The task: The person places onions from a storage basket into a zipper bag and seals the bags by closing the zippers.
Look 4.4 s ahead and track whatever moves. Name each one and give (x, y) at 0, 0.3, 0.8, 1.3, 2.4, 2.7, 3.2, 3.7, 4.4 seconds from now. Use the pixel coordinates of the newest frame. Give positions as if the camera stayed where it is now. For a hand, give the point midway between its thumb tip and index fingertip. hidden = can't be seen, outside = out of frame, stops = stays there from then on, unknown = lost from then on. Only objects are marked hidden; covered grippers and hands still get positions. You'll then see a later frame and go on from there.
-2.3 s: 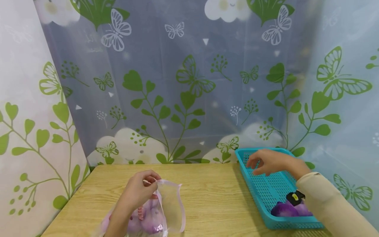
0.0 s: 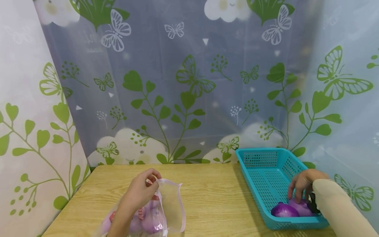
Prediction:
light purple onion: (301, 208) (300, 209) (300, 209) (300, 209) (275, 170) (266, 166) (251, 165) (237, 170) (219, 181)
right hand: (287, 194) (287, 195) (287, 196) (287, 196) (270, 162) (262, 158) (247, 158) (234, 163) (217, 173)

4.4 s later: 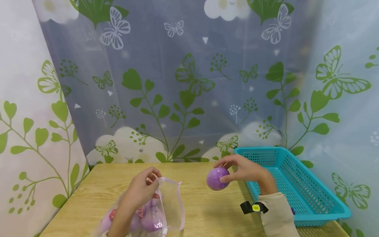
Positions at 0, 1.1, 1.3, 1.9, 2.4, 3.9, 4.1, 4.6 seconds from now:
light purple onion: (218, 179) (201, 189) (196, 191) (184, 193) (177, 188) (167, 193) (166, 194) (166, 197)
right hand: (216, 171) (201, 182) (196, 182) (183, 185) (177, 181) (175, 182) (177, 184) (176, 192)

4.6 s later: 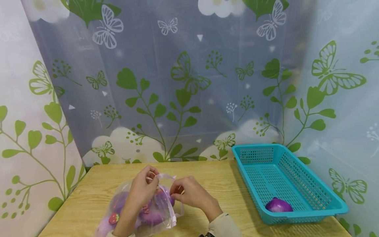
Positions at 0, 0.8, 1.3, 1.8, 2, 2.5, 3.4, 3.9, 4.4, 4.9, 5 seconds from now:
light purple onion: (163, 197) (155, 199) hidden hidden hidden hidden hidden hidden hidden hidden hidden
dark purple onion: (279, 206) (279, 206) (279, 206) (279, 206) (279, 206) (279, 206) (279, 206) (279, 206) (277, 198) (272, 185) (271, 182)
left hand: (161, 174) (160, 174) (159, 173) (156, 172) stops
right hand: (173, 192) (169, 193) (174, 188) (199, 176) (210, 173) (235, 172) (261, 192) (265, 200) (266, 190) (263, 178) (262, 175)

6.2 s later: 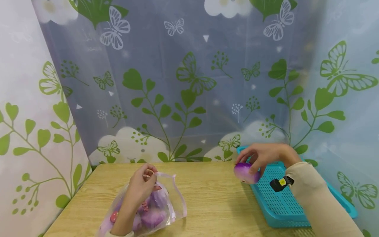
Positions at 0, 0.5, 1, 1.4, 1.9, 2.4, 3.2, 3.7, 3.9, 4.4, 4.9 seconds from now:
clear zipper bag: (149, 207) (150, 207) (150, 208) (150, 208) (149, 207) (149, 207) (148, 207) (146, 203) (146, 201) (151, 200) (154, 200)
dark purple onion: (247, 173) (236, 178) (223, 182) (212, 186) (200, 191) (184, 194) (171, 198) (164, 201) (164, 200) (164, 200) (167, 201)
left hand: (159, 171) (159, 172) (160, 172) (159, 171) (160, 172) (159, 171) (158, 170) (154, 166) (152, 165) stops
right hand: (239, 167) (229, 171) (217, 177) (207, 180) (197, 185) (182, 188) (170, 194) (167, 193) (167, 190) (175, 167) (174, 166)

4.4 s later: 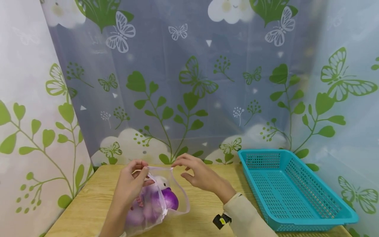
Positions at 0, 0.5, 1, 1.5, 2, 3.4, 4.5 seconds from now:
clear zipper bag: (153, 201) (156, 201) (157, 201) (157, 199) (169, 188) (175, 183) (179, 187)
dark purple onion: (166, 200) (169, 201) (168, 204) (165, 196) (169, 173) (165, 162) (171, 181)
left hand: (150, 164) (152, 163) (153, 163) (147, 159) (147, 161) (140, 164) (155, 166)
right hand: (177, 168) (176, 168) (179, 168) (183, 160) (197, 150) (209, 145) (206, 152)

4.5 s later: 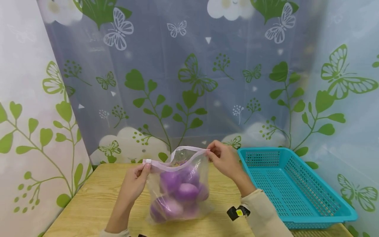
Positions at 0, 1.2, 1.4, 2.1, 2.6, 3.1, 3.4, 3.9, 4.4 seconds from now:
dark purple onion: (171, 180) (170, 180) (168, 176) (175, 180) (176, 184) stops
left hand: (154, 165) (146, 161) (143, 160) (150, 159) (149, 162) (147, 166) (146, 166) (145, 167) (150, 163)
right hand: (205, 151) (206, 155) (208, 155) (212, 157) (176, 152) (151, 166) (148, 168) (156, 167) (153, 165)

